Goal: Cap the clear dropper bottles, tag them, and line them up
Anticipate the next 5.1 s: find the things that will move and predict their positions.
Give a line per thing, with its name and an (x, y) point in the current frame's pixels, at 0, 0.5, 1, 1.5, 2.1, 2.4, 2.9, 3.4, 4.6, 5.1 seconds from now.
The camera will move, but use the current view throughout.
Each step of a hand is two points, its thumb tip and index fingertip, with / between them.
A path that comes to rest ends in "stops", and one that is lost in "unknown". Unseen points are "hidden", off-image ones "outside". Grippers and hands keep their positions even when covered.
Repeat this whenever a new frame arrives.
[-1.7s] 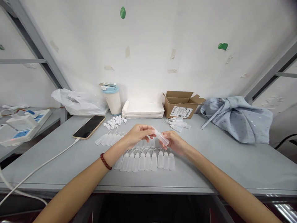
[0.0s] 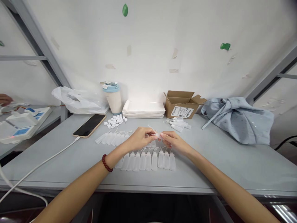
left hand: (159, 136)/(159, 140) (159, 133)/(155, 143) (160, 137)/(157, 143) (158, 131)/(154, 142) (158, 130)/(156, 142) (158, 132)/(154, 143) (158, 134)/(154, 143) (156, 134)/(154, 138) unknown
right hand: (160, 133)/(161, 142) (159, 135)/(157, 140) (161, 134)/(163, 143) (160, 134)/(158, 137) (162, 133)/(160, 137) (162, 134)/(157, 134) (163, 132)/(160, 137) (164, 130)/(161, 132) (160, 133)/(161, 137) (154, 139)/(158, 143)

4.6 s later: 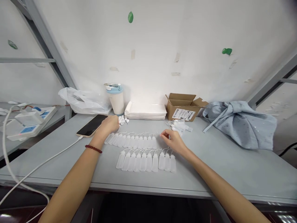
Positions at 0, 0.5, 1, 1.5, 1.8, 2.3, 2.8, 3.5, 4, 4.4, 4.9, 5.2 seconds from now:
clear dropper bottle: (154, 142) (154, 143) (154, 141) (161, 133) (162, 130) (163, 133) (163, 135) (163, 140) (163, 142) (163, 135) stops
small white bottle cap: hidden hidden (131, 119) (148, 125) (153, 127) (157, 130) (159, 132) (159, 138) (160, 140) (157, 134) stops
right hand: (161, 135)/(161, 139) (155, 140)/(159, 145) (156, 141)/(162, 145) (160, 134)/(163, 137) (161, 133)/(163, 132) (159, 134)/(165, 139) (159, 136)/(168, 142) (156, 140)/(167, 146) (157, 149)/(170, 149) (160, 136)/(160, 138) stops

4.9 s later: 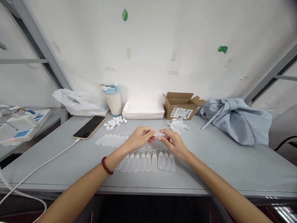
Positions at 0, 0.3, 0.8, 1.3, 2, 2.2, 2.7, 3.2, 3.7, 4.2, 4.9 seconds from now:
clear dropper bottle: (162, 135) (162, 135) (161, 135) (162, 136) (163, 140) (165, 136) (187, 121) hidden hidden hidden hidden
clear dropper bottle: (148, 143) (148, 143) (148, 143) (148, 143) (148, 143) (148, 143) (148, 143) (148, 143) (148, 142) (150, 143) (159, 135)
small white bottle cap: (156, 134) (157, 134) (157, 134) (157, 135) (159, 140) (160, 137) hidden hidden hidden hidden hidden
small white bottle cap: hidden hidden hidden hidden hidden hidden hidden hidden (131, 119) (136, 122) (146, 128)
left hand: (158, 131)/(155, 140) (159, 131)/(156, 142) (159, 134)/(156, 142) (159, 134)/(155, 144) (159, 142)/(157, 148) (158, 139)/(158, 138) (126, 122)/(127, 122) (127, 123)/(129, 121) (130, 122)/(132, 122) (136, 122)/(138, 122) (148, 130)/(147, 128)
right hand: (159, 136)/(158, 136) (161, 136)/(159, 136) (161, 134)/(161, 140) (160, 136)/(158, 140) (161, 134)/(165, 146) (164, 129)/(170, 139) (184, 118)/(183, 117) (182, 118)/(180, 117) (153, 144)/(147, 144) (153, 142)/(147, 143) (158, 139)/(159, 135)

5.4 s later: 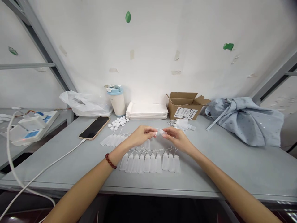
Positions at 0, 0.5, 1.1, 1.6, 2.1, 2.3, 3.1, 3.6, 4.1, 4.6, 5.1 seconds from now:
clear dropper bottle: (161, 133) (162, 136) (162, 135) (163, 136) (162, 135) (162, 135) (163, 134) (163, 137) (166, 139) (164, 136) (177, 125)
small white bottle cap: (155, 132) (158, 135) (159, 133) (160, 135) (157, 135) (158, 134) (159, 134) (159, 136) (162, 138) (160, 136) (172, 124)
left hand: (157, 133)/(158, 134) (159, 135)/(159, 139) (160, 132)/(160, 136) (161, 135)/(161, 137) (161, 131)/(155, 141) (161, 131)/(156, 142) (161, 131)/(157, 142) (162, 135)/(156, 142) (164, 141)/(158, 142) (161, 138)/(158, 138) (128, 123)/(128, 120)
right hand: (163, 134)/(161, 133) (162, 137)/(160, 136) (162, 135)/(162, 135) (163, 134)/(163, 133) (163, 137)/(160, 134) (164, 136)/(160, 134) (164, 135)/(160, 133) (166, 133)/(169, 141) (165, 134)/(174, 141) (166, 133)/(172, 141) (175, 125)/(174, 123)

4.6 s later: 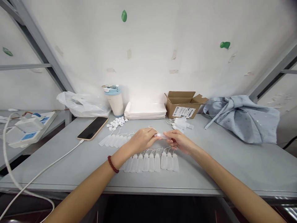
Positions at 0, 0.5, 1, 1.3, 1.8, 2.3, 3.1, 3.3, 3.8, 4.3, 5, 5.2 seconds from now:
clear dropper bottle: (162, 136) (176, 124) (179, 124) (179, 125) hidden hidden hidden hidden hidden hidden hidden hidden
clear dropper bottle: (175, 163) (175, 163) (175, 163) (175, 163) (175, 163) (176, 163) (160, 131) (162, 130) (161, 133) (164, 136) stops
small white bottle cap: (159, 135) (170, 123) (173, 124) (174, 124) hidden hidden hidden hidden hidden hidden hidden hidden
small white bottle cap: hidden hidden hidden hidden (139, 121) (145, 125) (151, 128) (152, 125) (155, 129) (159, 134) (158, 134) (160, 137)
left hand: (160, 137)/(156, 137) (126, 123)/(127, 120) (123, 123)/(124, 124) (125, 124)/(126, 122) (143, 123)/(143, 121) (148, 125)/(147, 124) (153, 129)/(153, 127) (153, 127)/(153, 125) (156, 128)/(155, 127) (161, 136)/(158, 132) (161, 133)/(157, 140) (162, 136)/(160, 142)
right hand: (164, 132)/(170, 140) (173, 124)/(173, 122) (179, 126)/(177, 124) (177, 125)/(176, 124) (151, 139)/(155, 143) (179, 158)/(188, 162) (160, 129)/(163, 138) (162, 127)/(159, 135) (161, 130)/(156, 136) (162, 133)/(162, 139) (161, 133)/(162, 140) (162, 134)/(163, 143)

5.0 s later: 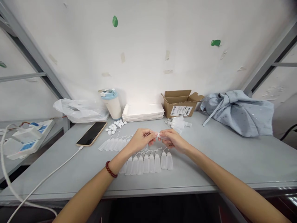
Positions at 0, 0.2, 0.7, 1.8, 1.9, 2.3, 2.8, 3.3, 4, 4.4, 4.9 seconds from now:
clear dropper bottle: (162, 136) (163, 138) (163, 137) (160, 133) (160, 133) (160, 133) (160, 135) (167, 124) (177, 122) (175, 124) hidden
small white bottle cap: (157, 135) (159, 138) (158, 136) (156, 134) (156, 134) (156, 134) (156, 135) (162, 122) (172, 122) hidden hidden
left hand: (159, 134)/(156, 141) (160, 136)/(159, 143) (159, 137)/(160, 138) (157, 135)/(153, 142) (157, 133)/(154, 141) (157, 132)/(151, 143) (157, 137)/(154, 142) (142, 127)/(143, 125) (120, 126)/(121, 124) (118, 127)/(121, 125) (121, 126)/(120, 127)
right hand: (159, 134)/(161, 141) (160, 134)/(162, 143) (159, 130)/(162, 141) (161, 129)/(163, 137) (161, 130)/(159, 135) (161, 131)/(158, 133) (159, 129)/(169, 136) (166, 123)/(165, 124) (177, 122)/(174, 120) (173, 127)/(174, 129) (174, 158)/(184, 164)

